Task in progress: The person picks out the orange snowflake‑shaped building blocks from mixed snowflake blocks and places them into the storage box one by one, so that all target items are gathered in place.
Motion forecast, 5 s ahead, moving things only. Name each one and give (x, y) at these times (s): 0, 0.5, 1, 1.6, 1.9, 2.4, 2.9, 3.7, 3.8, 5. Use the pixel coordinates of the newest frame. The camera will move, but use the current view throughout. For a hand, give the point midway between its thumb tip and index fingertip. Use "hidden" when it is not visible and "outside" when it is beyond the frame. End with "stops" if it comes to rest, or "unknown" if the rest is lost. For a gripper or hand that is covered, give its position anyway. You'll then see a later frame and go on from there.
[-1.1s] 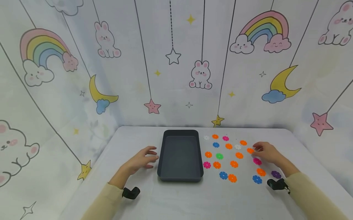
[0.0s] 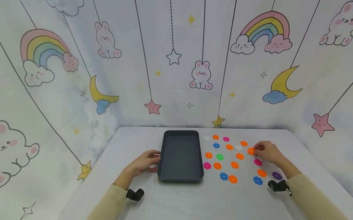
orange snowflake block: (251, 151) (248, 149) (241, 149) (226, 151) (217, 153) (202, 157) (191, 162) (176, 166) (175, 166) (168, 167)
right hand: (256, 151) (252, 150) (244, 149) (229, 151) (221, 153) (206, 156) (194, 161) (178, 165) (177, 165) (172, 167)

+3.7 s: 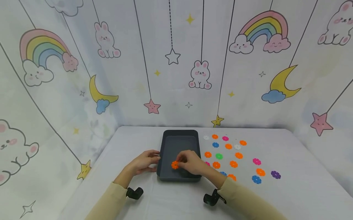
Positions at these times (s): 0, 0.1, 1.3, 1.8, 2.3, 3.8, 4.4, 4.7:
orange snowflake block: (175, 165) (174, 165) (167, 167) stops
right hand: (177, 164) (176, 165) (171, 166) (186, 163) (210, 153) (247, 142) stops

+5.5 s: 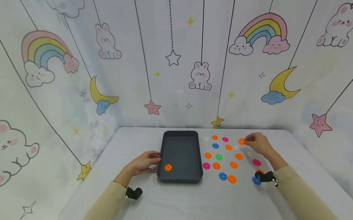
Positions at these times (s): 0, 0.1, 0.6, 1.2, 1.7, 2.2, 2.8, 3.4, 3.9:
orange snowflake block: (242, 141) (240, 141) (231, 142) (220, 145) (210, 149) (196, 154) (181, 165) (177, 170) (177, 171)
right hand: (246, 142) (244, 142) (235, 142) (223, 145) (213, 149) (199, 154) (184, 163) (179, 169) (180, 168)

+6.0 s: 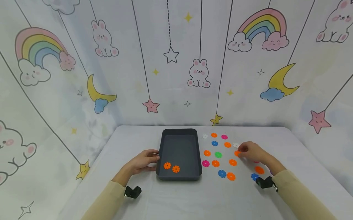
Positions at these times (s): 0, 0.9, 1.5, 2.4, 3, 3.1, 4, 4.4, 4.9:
orange snowflake block: (238, 153) (236, 153) (220, 149) (193, 152) (180, 159) (178, 160) (175, 158) stops
right hand: (240, 155) (240, 152) (223, 149) (196, 152) (182, 158) (181, 159) (178, 158) (181, 158) (205, 156)

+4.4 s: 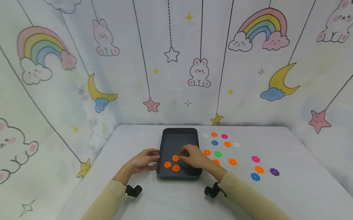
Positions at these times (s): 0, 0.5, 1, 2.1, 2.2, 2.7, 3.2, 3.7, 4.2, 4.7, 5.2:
orange snowflake block: (259, 169) (259, 169) (259, 169) (259, 170) (259, 169) (260, 166) (244, 153) (222, 151) (204, 152) (189, 157) (184, 160)
right hand: (181, 157) (205, 155) (240, 158) (262, 169) (262, 169) (263, 165) (248, 154) (225, 150) (207, 151) (191, 156) (185, 159)

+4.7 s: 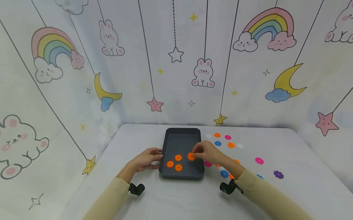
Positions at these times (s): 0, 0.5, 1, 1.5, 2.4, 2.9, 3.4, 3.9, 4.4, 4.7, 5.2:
orange snowflake block: (191, 156) (186, 160) stops
orange snowflake block: (231, 145) (231, 145) (231, 145) (231, 145) (231, 145) (231, 145) (230, 144) (231, 144) (226, 142) (216, 141) (201, 144)
right hand: (194, 155) (188, 159) (187, 160) (191, 158) (231, 140) (235, 144) (234, 145) (235, 144) (229, 141) (220, 140) (205, 144)

